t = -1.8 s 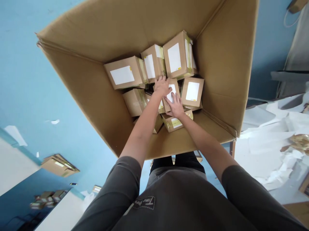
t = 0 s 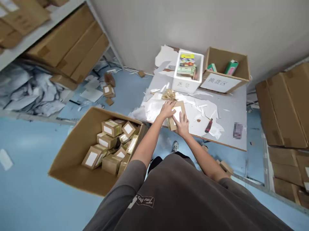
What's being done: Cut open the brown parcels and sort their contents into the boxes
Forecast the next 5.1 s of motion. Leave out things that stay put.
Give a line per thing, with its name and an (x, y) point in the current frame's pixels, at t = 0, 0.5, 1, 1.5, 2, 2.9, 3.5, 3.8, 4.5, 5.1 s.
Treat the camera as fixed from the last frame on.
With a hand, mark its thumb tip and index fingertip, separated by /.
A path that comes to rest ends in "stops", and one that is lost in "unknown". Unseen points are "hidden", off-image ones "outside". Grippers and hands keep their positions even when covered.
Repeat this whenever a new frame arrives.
small brown taped parcel: (177, 115) (185, 118) (193, 115) (192, 110) (186, 108) (183, 113) (188, 108) (191, 104) (189, 111) (191, 116)
left hand: (174, 111)/(176, 102) (180, 121)/(180, 113) (185, 125)/(187, 117) (188, 115)/(189, 110) (183, 109)/(185, 103) (177, 123)/(181, 112) (182, 112)/(183, 104) (184, 110)/(187, 104) (186, 118)/(190, 105) (191, 124)/(186, 109)
right hand: (174, 129)/(173, 116) (185, 131)/(184, 119) (188, 125)/(198, 115) (193, 117)/(196, 111) (190, 111)/(192, 106) (184, 124)/(186, 114) (192, 110)/(198, 105) (190, 115)/(194, 107) (201, 117)/(204, 110) (207, 123)/(209, 124)

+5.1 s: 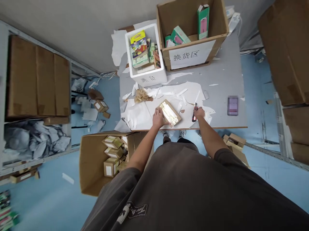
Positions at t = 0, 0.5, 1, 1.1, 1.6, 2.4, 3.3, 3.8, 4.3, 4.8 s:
red and black utility knife: (195, 113) (171, 104) (175, 109) (176, 110) (181, 115) (184, 113) (185, 119) (185, 122) (184, 118) (183, 116)
left hand: (171, 123)/(162, 107) (176, 120)/(164, 106) (175, 121)/(163, 106) (175, 121)/(163, 106) (174, 120)/(163, 107) (174, 121)/(168, 111) (171, 122)/(170, 111) (171, 122)/(170, 109) (172, 115)/(171, 105) (173, 115)/(169, 107)
right hand: (194, 110)/(197, 109) (168, 104)/(168, 103) (165, 109)/(166, 105) (165, 108)/(166, 104) (179, 122)/(179, 117) (178, 112)/(181, 109) (179, 116)/(179, 119) (179, 117)/(179, 121) (182, 116)/(181, 119) (179, 117)/(180, 114)

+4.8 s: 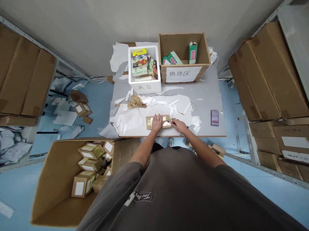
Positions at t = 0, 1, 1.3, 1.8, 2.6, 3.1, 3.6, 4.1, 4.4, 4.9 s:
red and black utility knife: (175, 124) (173, 116) (175, 117) (173, 118) (178, 128) (177, 128) (176, 127) (174, 125) (177, 129) (176, 128)
left hand: (166, 123)/(162, 115) (160, 125)/(158, 120) (158, 128)/(165, 124) (160, 129)/(165, 123) (162, 130)/(162, 119) (161, 130)/(162, 121) (160, 130)/(161, 120) (160, 130)/(162, 124) stops
right hand: (172, 124)/(172, 122) (166, 113)/(171, 111) (166, 116)/(171, 112) (165, 121)/(171, 116) (170, 127)/(174, 128) stops

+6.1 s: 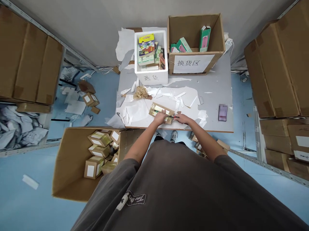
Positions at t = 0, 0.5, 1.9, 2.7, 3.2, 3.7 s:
red and black utility knife: (178, 118) (177, 117) (180, 119) (204, 112) (178, 112) (172, 108)
left hand: (164, 123)/(167, 118) (165, 124)/(167, 116) (167, 111)/(165, 105) (167, 111)/(166, 107) (161, 112)/(161, 107) (164, 118)/(157, 109)
right hand: (174, 119)/(175, 121) (176, 121)/(177, 119) (177, 119)/(177, 119) (198, 111)/(200, 111) (170, 111)/(177, 111) (165, 106)/(171, 107)

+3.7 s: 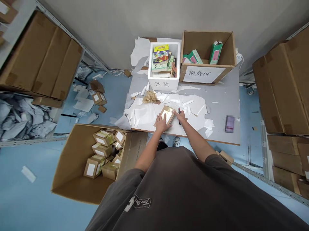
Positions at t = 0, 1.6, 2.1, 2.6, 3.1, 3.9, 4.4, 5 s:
small brown taped parcel: (166, 118) (158, 114) (156, 115) (155, 116) (156, 116) (157, 114) (158, 112) (158, 118)
red and black utility knife: (180, 114) (166, 123) (164, 122) (158, 109) (159, 111) (171, 128) (174, 119) (174, 125)
left hand: (171, 123)/(165, 114) (157, 120)/(156, 117) (156, 123)/(154, 107) (155, 124)/(154, 108) (155, 123)/(154, 108) (158, 121)/(152, 108) (159, 124)/(163, 116) (159, 126)/(164, 119)
right hand: (173, 111)/(178, 112) (164, 122)/(164, 115) (161, 117)/(162, 118) (155, 108)/(158, 110) (156, 112)/(159, 112) (166, 122)/(169, 127) (168, 118)/(173, 117) (170, 123)/(172, 127)

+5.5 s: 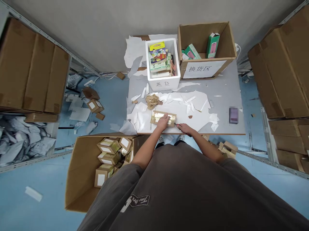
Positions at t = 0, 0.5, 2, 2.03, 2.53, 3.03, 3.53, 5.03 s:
red and black utility knife: (181, 127) (180, 126) (179, 110) (178, 109) (175, 124) (177, 110) (181, 123) (180, 126)
left hand: (168, 126)/(170, 117) (169, 122)/(168, 112) (160, 124)/(159, 117) (160, 125)/(160, 118) (159, 123)/(165, 121) (168, 124)/(168, 117) (168, 125)/(169, 117) (167, 117)/(168, 111)
right hand: (177, 126)/(180, 131) (178, 124)/(179, 128) (171, 110)/(178, 110) (171, 109)/(178, 109) (168, 123)/(174, 125) (169, 111)/(174, 110) (174, 121)/(179, 123) (177, 125)/(177, 126)

